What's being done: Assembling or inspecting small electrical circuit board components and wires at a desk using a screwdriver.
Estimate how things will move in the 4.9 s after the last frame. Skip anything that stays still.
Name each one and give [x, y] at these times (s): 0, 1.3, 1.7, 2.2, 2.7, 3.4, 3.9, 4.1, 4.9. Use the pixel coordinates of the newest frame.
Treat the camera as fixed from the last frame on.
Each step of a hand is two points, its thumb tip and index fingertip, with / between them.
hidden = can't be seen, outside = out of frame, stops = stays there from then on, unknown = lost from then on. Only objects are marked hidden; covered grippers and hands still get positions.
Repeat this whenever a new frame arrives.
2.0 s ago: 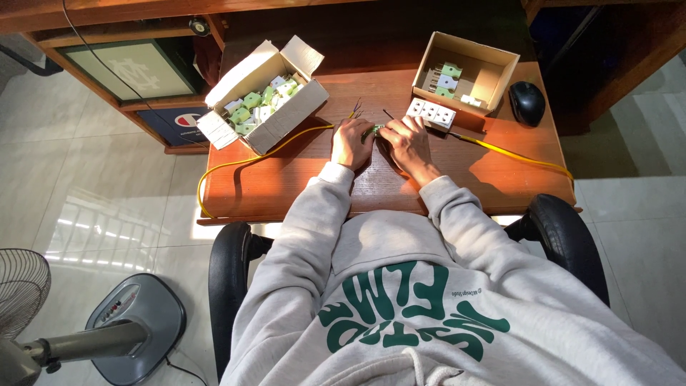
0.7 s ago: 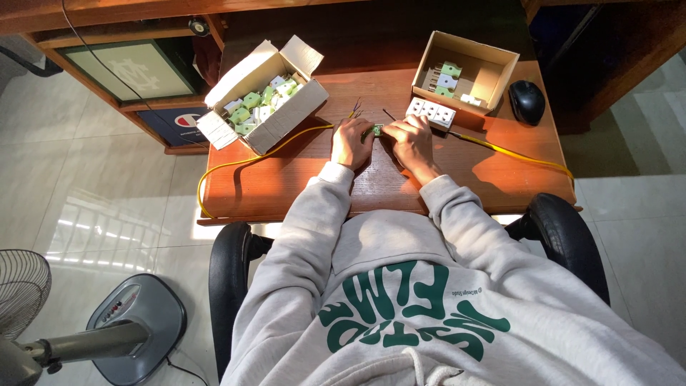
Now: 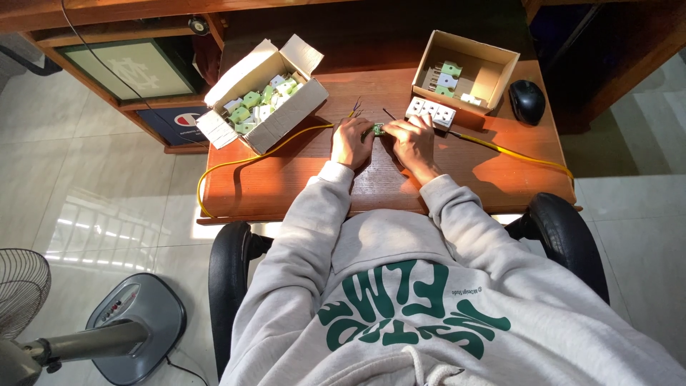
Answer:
green plug cover half: hidden hidden [363, 139] [363, 146] [358, 136] [377, 124] stops
left hand: [374, 133]/[374, 125] [374, 134]/[375, 125] [373, 138]/[372, 127] [371, 150]/[367, 138] [354, 135]/[364, 124] [381, 128]/[380, 115] [380, 131]/[378, 113] [380, 133]/[377, 114] [379, 129]/[376, 119]

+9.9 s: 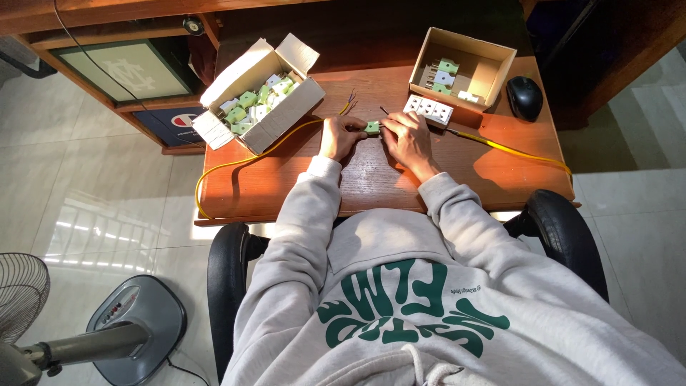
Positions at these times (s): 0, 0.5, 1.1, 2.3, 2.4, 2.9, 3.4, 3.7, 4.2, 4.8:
green two-pin plug: [373, 128] [370, 130] [372, 134] [356, 120] [357, 120] [361, 122] [361, 122] [364, 124] [377, 132] [377, 132]
left hand: [369, 136]/[366, 123] [371, 135]/[371, 118] [372, 141]/[374, 124] [364, 130]/[359, 119] [364, 129]/[358, 119] [371, 132]/[363, 124] [371, 132]/[365, 123] [373, 135]/[366, 126] [384, 143]/[375, 132] [383, 142]/[374, 131]
right hand: [385, 128]/[381, 125] [382, 129]/[379, 124] [381, 130]/[376, 125] [391, 151]/[387, 148] [394, 149]/[388, 149] [390, 146]/[393, 145] [394, 146]/[400, 146] [394, 146]/[401, 144] [389, 140]/[398, 139] [381, 137]/[389, 136]

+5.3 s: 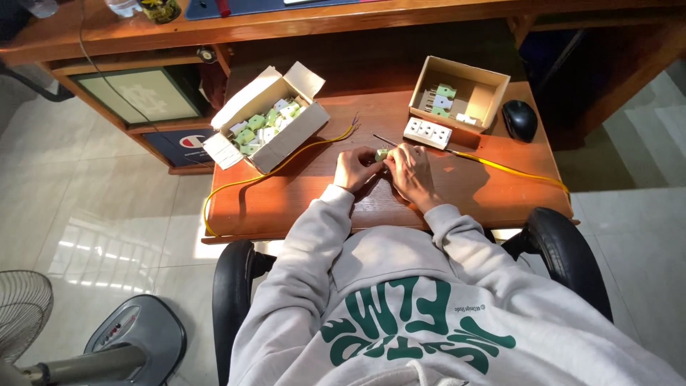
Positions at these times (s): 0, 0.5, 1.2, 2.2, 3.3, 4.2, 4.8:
green two-pin plug: [383, 154] [385, 157] [395, 155] [400, 154] [385, 162] [383, 156] [365, 142]
orange-handled screwdriver: [391, 144] [391, 144] [391, 144] [391, 144] [391, 144] [391, 144] [412, 157]
left hand: [388, 163]/[382, 154] [386, 167]/[385, 154] [378, 153]/[380, 138] [342, 147]/[346, 132] [379, 156]/[380, 143] [386, 165]/[381, 146] [369, 152]/[363, 134]
right hand: [383, 159]/[391, 160] [379, 163]/[387, 143] [393, 158]/[397, 138] [398, 155]/[403, 137] [386, 164]/[387, 146] [387, 160]/[390, 142] [419, 155]/[411, 151]

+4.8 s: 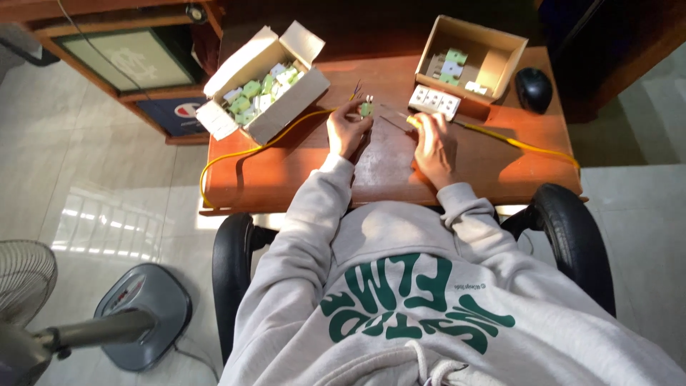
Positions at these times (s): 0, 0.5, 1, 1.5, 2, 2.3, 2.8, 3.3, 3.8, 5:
right hand: [422, 123]/[414, 118] [413, 125]/[410, 118] [407, 129]/[413, 122] [403, 131]/[416, 129] [406, 128]/[416, 126] stops

